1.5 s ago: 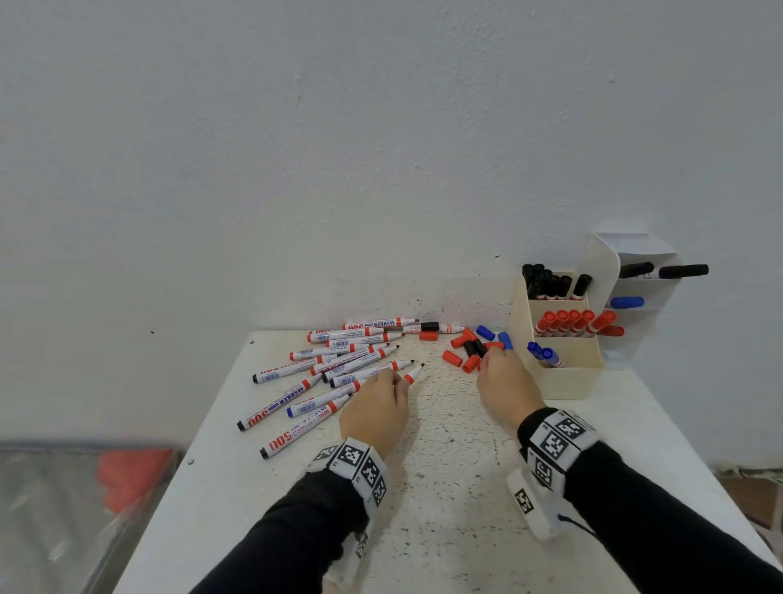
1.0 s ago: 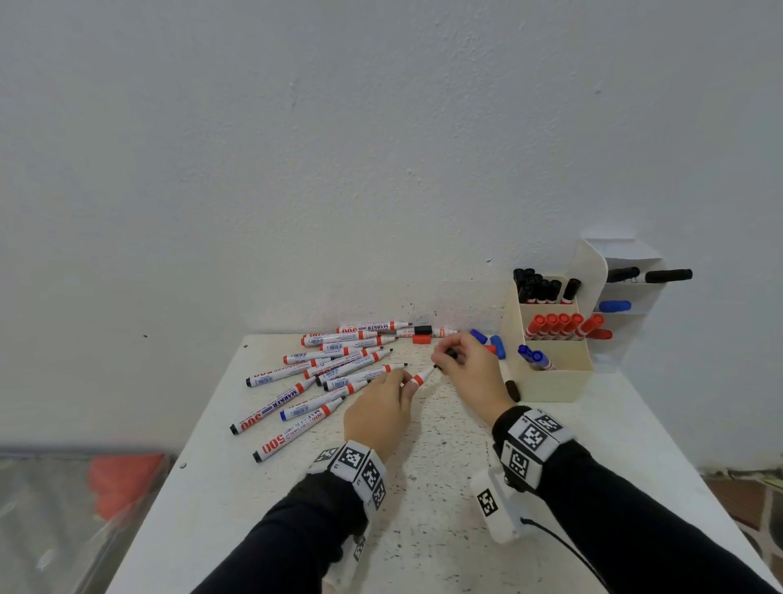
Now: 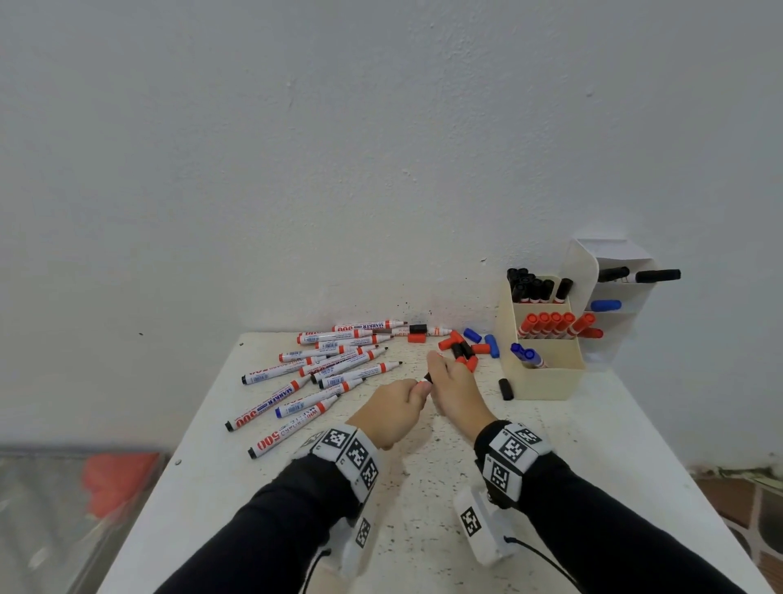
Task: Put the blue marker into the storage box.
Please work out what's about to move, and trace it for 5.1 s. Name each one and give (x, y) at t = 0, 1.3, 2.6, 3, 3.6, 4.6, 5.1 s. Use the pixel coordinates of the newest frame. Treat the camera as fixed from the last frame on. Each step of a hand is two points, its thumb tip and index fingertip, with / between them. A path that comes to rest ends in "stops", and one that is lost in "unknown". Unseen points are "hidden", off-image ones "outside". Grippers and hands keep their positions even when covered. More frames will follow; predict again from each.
white whiteboard marker: (423, 385) (547, 250) hidden hidden hidden hidden hidden
black marker cap: (428, 378) (572, 223) hidden hidden hidden hidden hidden
white whiteboard marker: (294, 425) (318, 420) (402, 366) (400, 365) (402, 370) (419, 378) (414, 362)
black marker cap: (505, 388) (505, 388) hidden hidden hidden (432, 368) (421, 353)
left hand: (430, 375)/(422, 406) (373, 395)/(374, 375) (404, 368)/(402, 356) (401, 367)/(398, 358) (401, 371)/(397, 362) (421, 378)/(410, 388) (420, 364)/(412, 382)
right hand: (428, 351)/(435, 379) (569, 224)/(563, 211) (451, 284)/(444, 287) (477, 381)/(480, 368) (465, 365)/(459, 349) (434, 349)/(439, 373) (418, 332)/(423, 358)

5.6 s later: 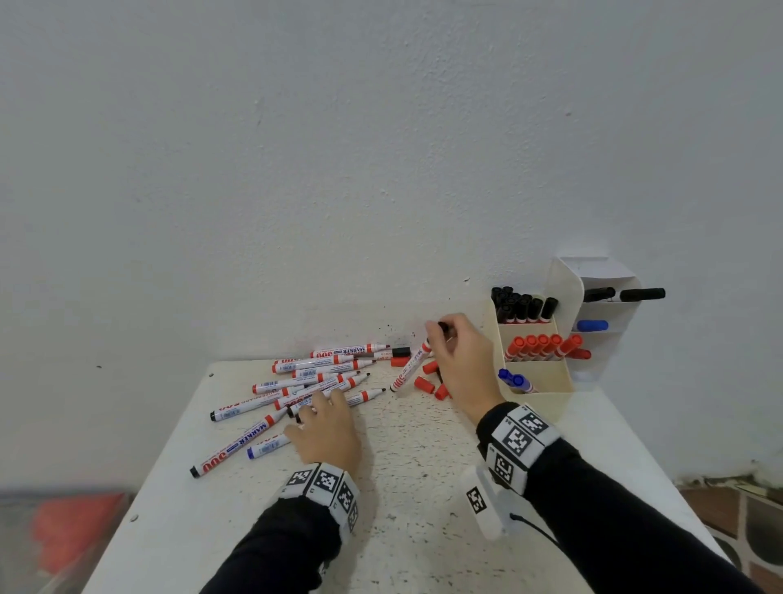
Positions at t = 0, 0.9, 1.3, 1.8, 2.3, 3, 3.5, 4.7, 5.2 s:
white whiteboard marker: (414, 364) (535, 268) (546, 290) hidden hidden hidden hidden hidden hidden
black marker cap: (443, 328) (560, 241) hidden hidden hidden hidden hidden hidden hidden
white marker with blue end: (274, 443) (310, 431) (309, 437) (314, 435) (315, 438) (390, 394) (386, 395) (386, 393) (395, 398)
black marker cap: hidden hidden hidden hidden hidden hidden (434, 359) (413, 374) (419, 387)
left hand: (339, 424)/(334, 393) (368, 400)/(378, 380) (371, 409)/(380, 388) (378, 395)/(386, 379) (386, 393)/(391, 376) (379, 403)/(388, 372) (378, 404)/(387, 373) (388, 391)/(386, 380) (404, 397)/(400, 389)
right hand: (429, 322)/(430, 328) (562, 239)/(553, 231) (555, 243)/(547, 236) (532, 274)/(537, 270) (530, 290)/(526, 292) (428, 376)/(424, 369) (435, 357)/(440, 353) (418, 369)/(416, 362) (413, 364)/(419, 393)

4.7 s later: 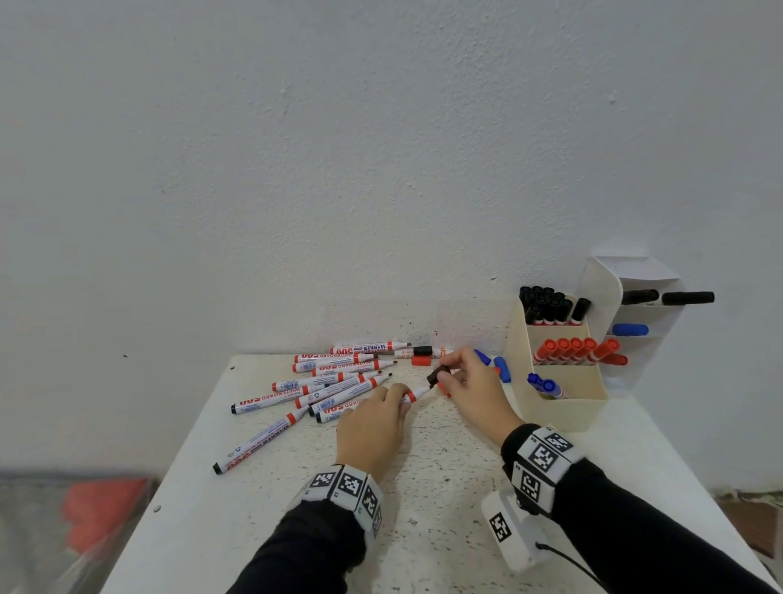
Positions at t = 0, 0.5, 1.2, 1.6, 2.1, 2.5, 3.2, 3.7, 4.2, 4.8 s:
white marker with blue end: (414, 396) (422, 401) (444, 396) (450, 365) (559, 275) (569, 271) hidden hidden hidden hidden
black marker cap: (437, 375) (443, 388) (453, 389) (479, 326) (583, 244) (594, 247) hidden hidden hidden hidden
white whiteboard marker: (339, 412) (339, 412) (339, 412) (339, 412) (339, 412) (339, 412) (339, 412) (339, 412) (383, 392) (384, 393)
red marker cap: (456, 387) (456, 387) (456, 387) (456, 387) (456, 387) (456, 387) (456, 387) (410, 488) (451, 367) hidden
left hand: (410, 392)/(408, 379) (427, 399)/(422, 390) (452, 391)/(441, 424) (367, 414)/(369, 385) (358, 415)/(356, 386) (363, 414)/(358, 388) (363, 416)/(358, 386) (355, 413)/(352, 380) (376, 398)/(372, 376) (383, 397)/(376, 376)
right hand: (441, 369)/(440, 362) (437, 364)/(443, 394) (448, 356)/(462, 391) (467, 321)/(470, 314) (582, 244)/(573, 231) (597, 245)/(586, 235) (565, 298)/(562, 301) (387, 479)/(375, 454) (453, 369)/(442, 364) (434, 366)/(412, 339)

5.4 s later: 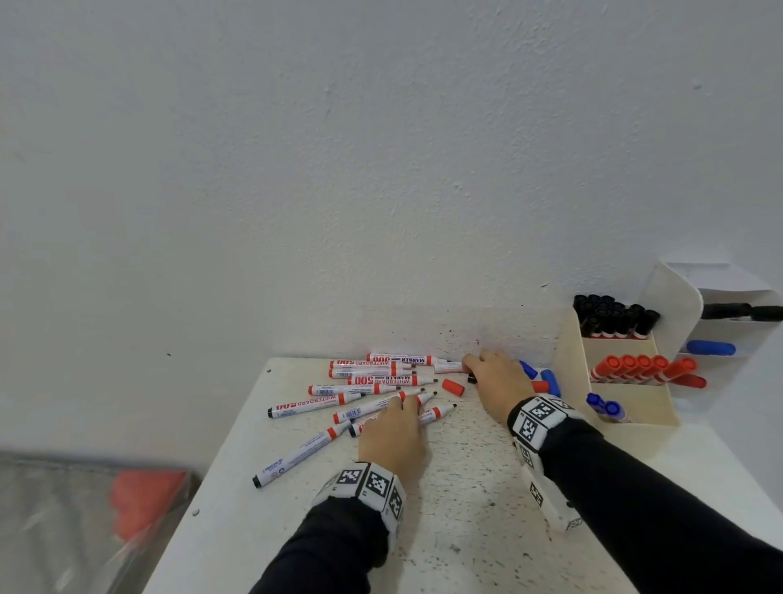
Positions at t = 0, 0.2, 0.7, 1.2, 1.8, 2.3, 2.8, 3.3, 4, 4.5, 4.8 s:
white whiteboard marker: (427, 416) (426, 416) (429, 406) (442, 412) (459, 403) (491, 376) (601, 297) (672, 314) (657, 304) (648, 298) (642, 295)
black marker cap: (469, 367) (472, 368) (475, 384) (471, 400) (468, 388) (526, 347) (631, 265) (683, 281) (668, 258) (657, 243) (652, 235)
white whiteboard marker: (371, 409) (371, 409) (371, 409) (371, 409) (371, 409) (455, 472) (444, 404) (451, 410) stops
left hand: (424, 419)/(417, 394) (425, 416)/(417, 396) (422, 409)/(416, 395) (435, 405)/(436, 403) (460, 397)/(468, 419) (454, 480)/(443, 460) (443, 407)/(435, 399) (450, 407)/(443, 418) stops
right hand: (476, 374)/(462, 358) (473, 368)/(463, 358) (473, 386)/(459, 373) (466, 380)/(461, 385) (462, 357)/(477, 392) (510, 333)/(514, 348) (636, 256)/(623, 242) (695, 269)/(668, 263) (645, 297)/(637, 286) (650, 282)/(645, 274) (657, 242)/(655, 225)

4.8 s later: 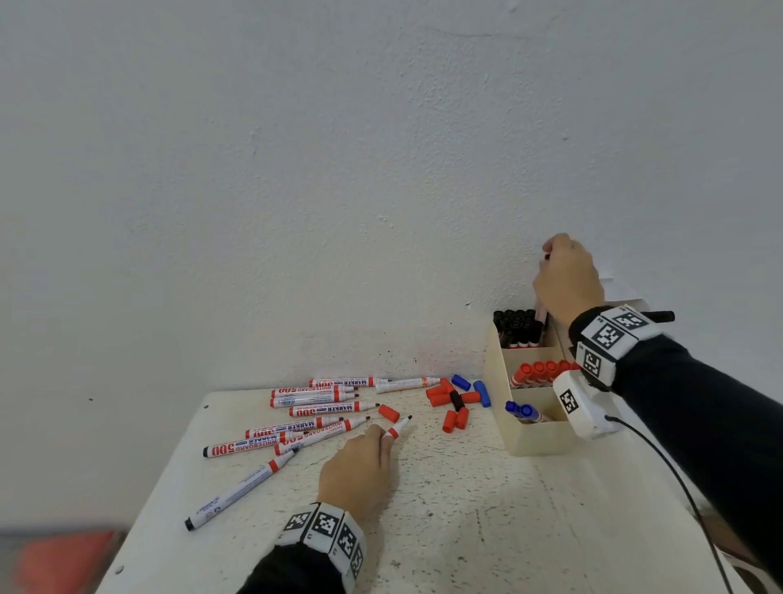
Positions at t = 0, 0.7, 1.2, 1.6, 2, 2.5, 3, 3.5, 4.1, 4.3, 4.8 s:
white whiteboard marker: (541, 309) (516, 298) (516, 317) (509, 335) hidden hidden hidden hidden hidden hidden hidden
black marker cap: (547, 257) (529, 261) (533, 285) (504, 323) hidden hidden hidden hidden hidden hidden hidden
black marker cap: (456, 399) (456, 399) (456, 399) (456, 399) (456, 399) (450, 396) (444, 393) (437, 390) (426, 415) (429, 409) (421, 412)
left hand: (391, 428)/(386, 438) (391, 429)/(386, 438) (391, 429)/(386, 439) (391, 430)/(385, 439) (387, 429)/(384, 416) (370, 427)/(372, 405) (373, 430)/(374, 411) (374, 432)/(372, 413) (384, 427)/(389, 415) (379, 425)/(384, 411) (387, 422)/(393, 408)
right hand: (551, 263)/(549, 249) (532, 260)/(518, 251) (532, 279)/(522, 275) (511, 318)/(500, 317) (463, 323)/(452, 325) (456, 423)/(431, 409) (453, 403)/(448, 395) (430, 394)/(425, 372) (428, 417)/(415, 402) (435, 409)/(418, 397) (426, 412)/(415, 403)

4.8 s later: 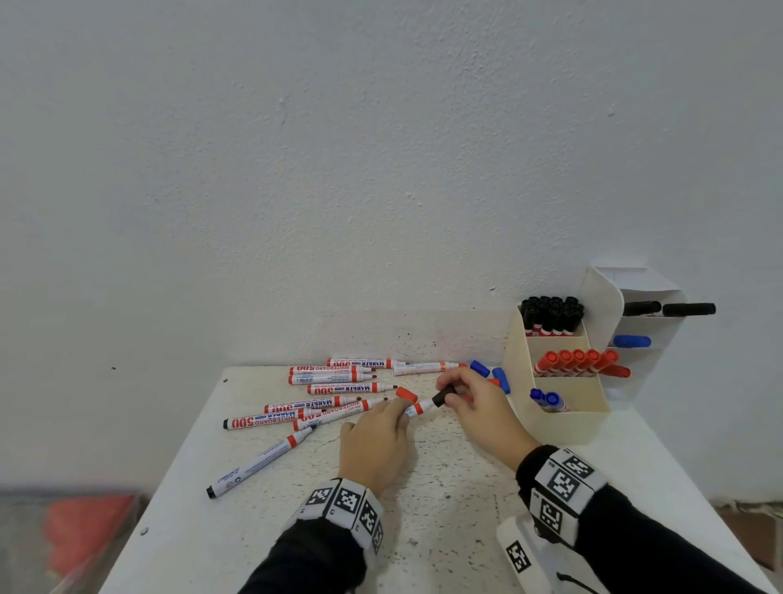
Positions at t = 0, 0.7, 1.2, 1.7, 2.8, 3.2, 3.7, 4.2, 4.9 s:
white whiteboard marker: (418, 408) (432, 428) (420, 433) (385, 442) (554, 316) (538, 317) (533, 328) hidden hidden
black marker cap: (443, 396) (442, 422) (432, 423) (426, 416) (574, 288) (543, 296) (536, 313) hidden hidden
white whiteboard marker: (261, 462) (261, 462) (261, 462) (247, 474) (385, 425) (390, 425) (391, 426) (393, 423) (399, 407)
left hand: (407, 404)/(412, 390) (437, 426)/(419, 454) (411, 422)/(402, 455) (285, 463)/(280, 438) (384, 426)/(380, 406) (389, 424)/(385, 405) (389, 423)/(385, 406) (393, 422)/(387, 406) (391, 408)/(392, 388)
right hand: (446, 396)/(436, 386) (436, 385)/(447, 418) (427, 387)/(442, 429) (427, 390)/(429, 404) (578, 285)/(564, 279) (551, 276)/(546, 279) (549, 300)/(539, 298) (542, 319)/(520, 304) (537, 315)/(529, 307)

